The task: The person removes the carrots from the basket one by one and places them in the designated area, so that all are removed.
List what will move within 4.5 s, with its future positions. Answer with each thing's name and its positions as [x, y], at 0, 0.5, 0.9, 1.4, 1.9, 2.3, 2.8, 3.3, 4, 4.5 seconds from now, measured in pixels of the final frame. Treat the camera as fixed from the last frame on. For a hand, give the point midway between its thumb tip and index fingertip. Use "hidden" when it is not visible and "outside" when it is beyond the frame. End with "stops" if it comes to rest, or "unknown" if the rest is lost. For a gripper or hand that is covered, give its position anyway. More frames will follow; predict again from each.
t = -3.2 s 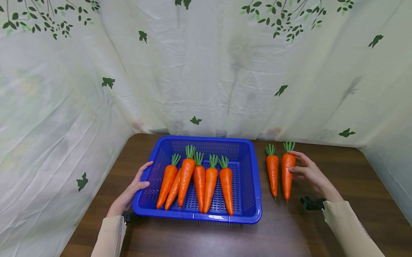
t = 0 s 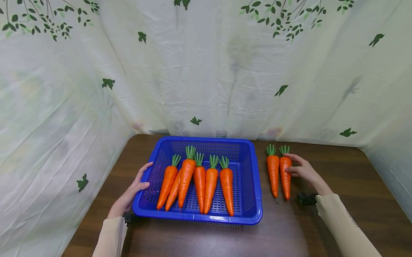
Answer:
right hand: [278, 161] [280, 160] [285, 158] [283, 156] [278, 155] [272, 155] [268, 156] [266, 155] [259, 155] [256, 155]

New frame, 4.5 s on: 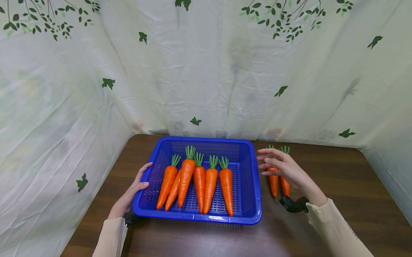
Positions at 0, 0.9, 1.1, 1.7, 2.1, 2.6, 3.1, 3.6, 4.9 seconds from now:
right hand: [255, 155] [245, 156] [242, 157] [232, 158] [225, 158] [217, 159] [212, 159] [207, 160] [199, 163]

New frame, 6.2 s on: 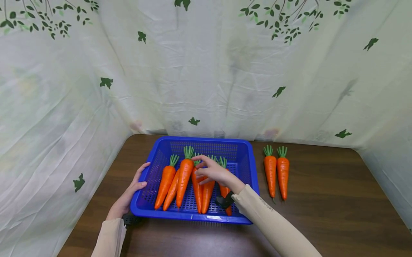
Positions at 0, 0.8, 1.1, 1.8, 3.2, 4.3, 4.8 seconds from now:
orange carrot with green top: [184, 177] [184, 177] [184, 177] [184, 178] [186, 174] [196, 170] [202, 171]
right hand: [187, 166] [184, 166] [183, 166] [179, 165] [180, 161] [190, 154] [195, 155]

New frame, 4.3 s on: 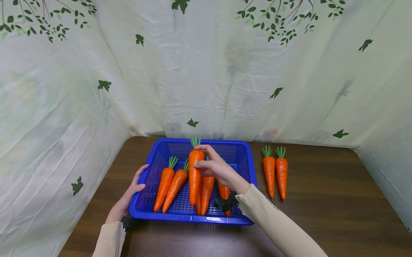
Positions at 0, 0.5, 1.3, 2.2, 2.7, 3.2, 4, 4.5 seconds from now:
orange carrot with green top: [195, 171] [201, 172] [208, 173] [214, 173] [220, 171] [226, 171] [234, 171] [237, 171]
right hand: [189, 155] [194, 156] [200, 156] [206, 156] [212, 154] [218, 154] [227, 154] [229, 154]

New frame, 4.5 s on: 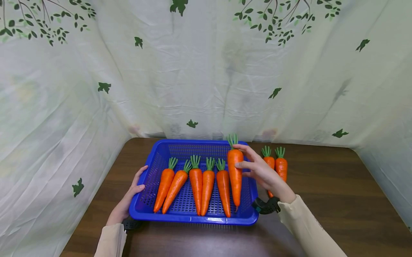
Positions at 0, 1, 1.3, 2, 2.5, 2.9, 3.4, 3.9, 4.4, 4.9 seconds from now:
orange carrot with green top: [236, 171] [243, 171] [246, 172] [252, 171] [255, 171] [260, 171] [265, 171] [271, 171] [275, 171] [283, 171]
right hand: [229, 154] [236, 155] [239, 155] [245, 154] [248, 154] [253, 154] [259, 154] [264, 155] [269, 155] [277, 155]

